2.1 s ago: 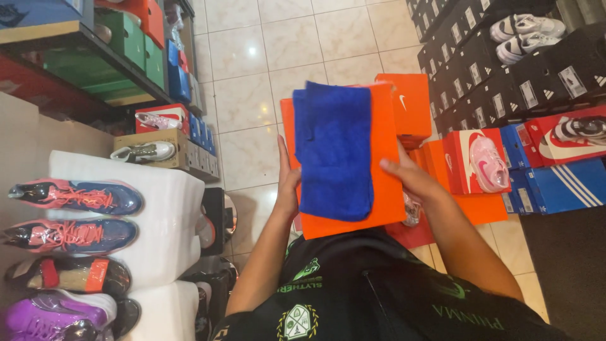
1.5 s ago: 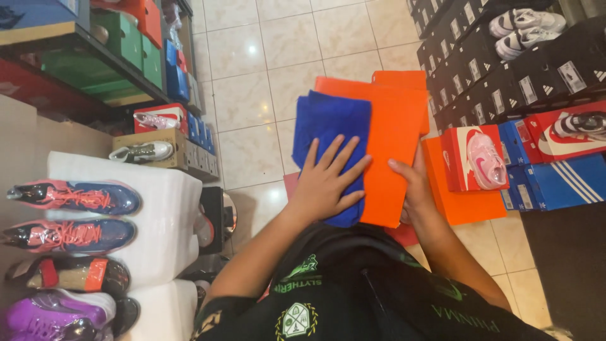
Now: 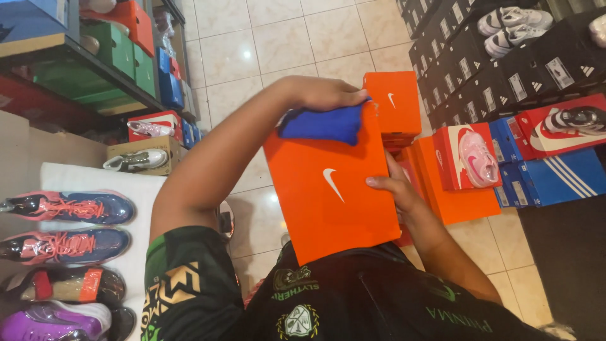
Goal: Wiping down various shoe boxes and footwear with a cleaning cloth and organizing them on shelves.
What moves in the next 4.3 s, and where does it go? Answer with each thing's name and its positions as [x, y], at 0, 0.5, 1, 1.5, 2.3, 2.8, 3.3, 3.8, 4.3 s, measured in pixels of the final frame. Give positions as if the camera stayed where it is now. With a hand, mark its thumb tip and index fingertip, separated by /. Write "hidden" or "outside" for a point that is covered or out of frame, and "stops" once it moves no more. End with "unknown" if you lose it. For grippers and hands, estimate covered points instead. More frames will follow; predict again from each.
blue cleaning cloth: [322, 124] [351, 174] [309, 149] [286, 128] [277, 130] [335, 206] [356, 165] [357, 163] [353, 214]
orange Nike shoe box: [333, 185] [363, 137] [361, 101] [359, 132] [356, 174] [393, 128] [393, 95] [392, 111] [387, 127]
left hand: [366, 97]/[362, 107] [367, 203]/[379, 174] [353, 188]/[343, 166] [285, 124]/[289, 104] [293, 116]/[299, 116] [350, 165]/[340, 152] [371, 126]/[360, 124] [367, 132]/[358, 133] [350, 208]/[344, 198]
right hand: [361, 191]/[364, 147] [392, 154]/[405, 129] [387, 117]/[374, 114] [382, 148]/[376, 134] [386, 181]/[391, 150] [418, 134]/[427, 110] [454, 152]/[459, 142] [429, 218]/[430, 208] [364, 226]/[359, 218]

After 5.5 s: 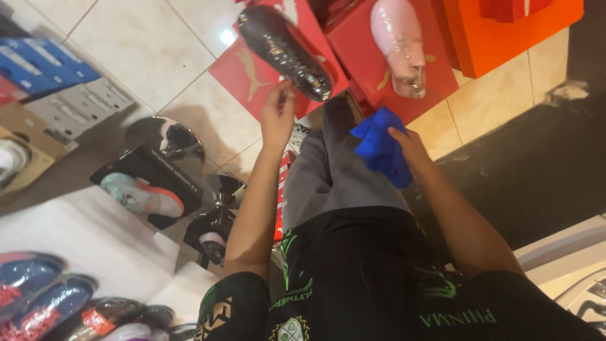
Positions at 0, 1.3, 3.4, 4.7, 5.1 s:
blue cleaning cloth: [383, 145] [407, 119] [260, 142] [405, 123] [342, 89]
red Puma shoe box: [248, 81] hidden [230, 100] [342, 91] [365, 92]
pale pink plastic-wrapped shoe: [400, 45] outside hidden hidden hidden
left hand: [294, 95]/[292, 83] outside [183, 81]/[168, 80] [317, 57]/[304, 31] [297, 57]/[302, 46]
right hand: [388, 129]/[387, 131] [438, 111]/[431, 70] [257, 119]/[262, 125] [382, 166]/[405, 130] [317, 126]/[305, 102]

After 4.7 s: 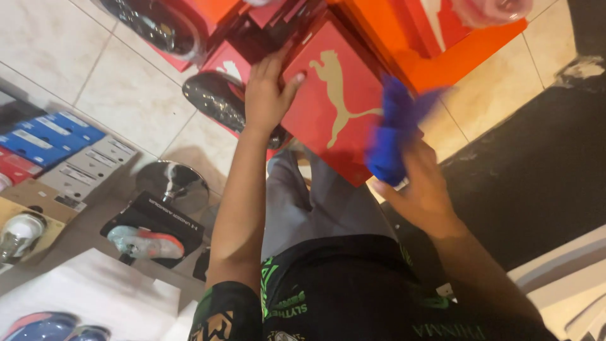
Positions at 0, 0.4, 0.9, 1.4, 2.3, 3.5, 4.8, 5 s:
blue cleaning cloth: [398, 128] [331, 100] [320, 86] [330, 82] [335, 84] [318, 120] [372, 123] [352, 102]
red Puma shoe box: [336, 99] [352, 99] [335, 106] [334, 107] [312, 106] [326, 87] [320, 96] [323, 107]
left hand: [301, 72]/[287, 47] [283, 74]/[287, 63] [273, 85]/[280, 68] [271, 85]/[279, 71] [243, 99]/[243, 86] [243, 80]/[250, 69] [276, 69]/[263, 67] [287, 70]/[265, 74]
right hand: [379, 174]/[398, 135] [311, 139]/[297, 116] [300, 119]/[288, 91] [306, 118]/[292, 90] [310, 107]/[297, 76] [304, 143]/[286, 124] [359, 109]/[374, 69] [323, 67]/[325, 35]

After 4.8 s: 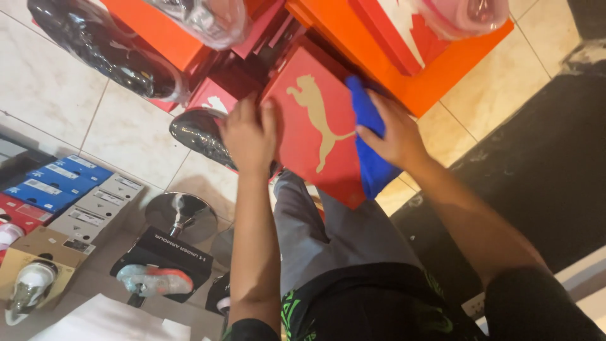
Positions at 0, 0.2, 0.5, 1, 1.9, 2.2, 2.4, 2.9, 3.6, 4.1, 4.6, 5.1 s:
blue cleaning cloth: [372, 142] [350, 125] [377, 145] [374, 152] [378, 149] [359, 131] [401, 163] [372, 184] [403, 172] [283, 105] [324, 92] [300, 116]
red Puma shoe box: [317, 121] [321, 132] [316, 132] [318, 133] [318, 132] [324, 135] [328, 133] [342, 113] [346, 111] [324, 143] [347, 133] [342, 129]
left hand: [272, 101]/[259, 99] [283, 101]/[261, 106] [285, 102]/[261, 113] [288, 104]/[266, 114] [280, 100]/[259, 112] [283, 101]/[260, 112] [282, 96]/[260, 105] [288, 75]/[269, 96] [290, 68]/[271, 84] [315, 127]/[307, 93] [324, 32]/[315, 40] [299, 52]/[296, 64]
right hand: [357, 129]/[369, 91] [317, 94]/[317, 63] [347, 112]/[346, 89] [345, 126]/[347, 98] [355, 128]/[357, 99] [332, 112]/[331, 77] [390, 153]/[393, 132] [390, 161]/[380, 157] [384, 184]/[411, 155] [320, 123]/[314, 92] [329, 147]/[360, 93] [326, 148]/[354, 93]

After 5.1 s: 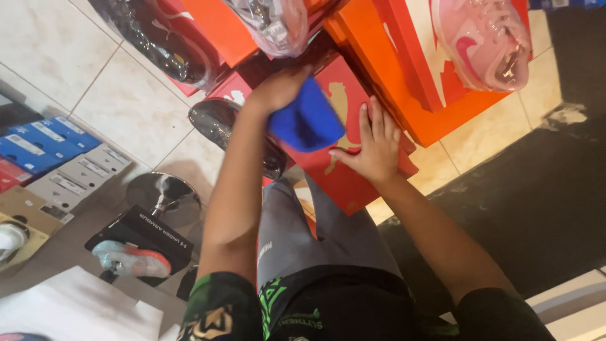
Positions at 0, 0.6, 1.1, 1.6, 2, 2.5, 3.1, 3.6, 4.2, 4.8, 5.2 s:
blue cleaning cloth: [308, 118] [294, 129] [313, 148] [324, 182] [321, 150] [319, 126] [342, 200] [322, 153] [340, 160] [340, 134] [325, 125]
red Puma shoe box: [346, 137] [336, 131] [331, 132] [329, 125] [340, 124] [349, 138] [340, 122] [337, 121] [322, 142] [324, 146] [319, 148]
left hand: [317, 59]/[312, 71] [268, 118]/[259, 110] [291, 137]/[275, 126] [318, 171]/[293, 155] [309, 144]/[285, 132] [296, 112]/[277, 100] [330, 188]/[308, 173] [360, 156]/[350, 130] [294, 154]/[268, 141] [299, 157]/[281, 143] [298, 159]/[276, 144]
right hand: [327, 153]/[362, 105] [333, 153]/[363, 106] [331, 147]/[363, 108] [325, 152]/[366, 107] [347, 138]/[370, 107] [352, 141]/[376, 105] [333, 142]/[369, 102] [367, 141]/[381, 107] [334, 201]/[322, 175] [323, 169]/[316, 142] [312, 160]/[298, 135]

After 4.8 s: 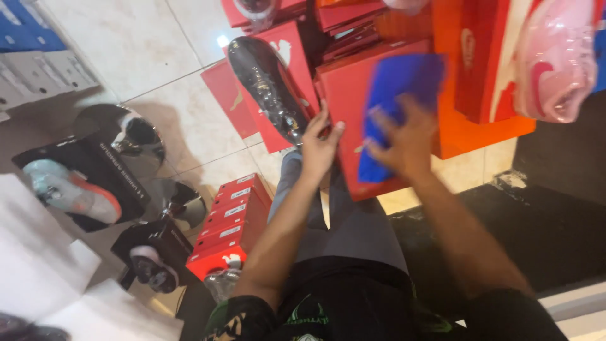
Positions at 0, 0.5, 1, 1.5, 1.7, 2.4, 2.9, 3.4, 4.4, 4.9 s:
blue cleaning cloth: [401, 109] [391, 95] [366, 107] [367, 102] [355, 69] [373, 80] [369, 83] [362, 131] [370, 126] [373, 179]
red Puma shoe box: [374, 118] [372, 118] [382, 118] [391, 116] [395, 118] [396, 122] [394, 121] [393, 113] stops
left hand: [343, 124]/[326, 103] [342, 125]/[325, 102] [347, 151]/[342, 129] [396, 167]/[392, 122] [392, 103]/[384, 66] [391, 51]/[378, 52] [384, 55]/[375, 60] [346, 134]/[332, 119] [374, 123]/[339, 99] [381, 181]/[348, 155]
right hand: [368, 142]/[373, 111] [360, 130]/[355, 99] [392, 143]/[384, 115] [396, 137]/[407, 112] [398, 139]/[424, 113] [395, 140]/[405, 117] [398, 137]/[401, 113] [388, 136]/[399, 104] [400, 128]/[405, 104] [398, 126]/[406, 100]

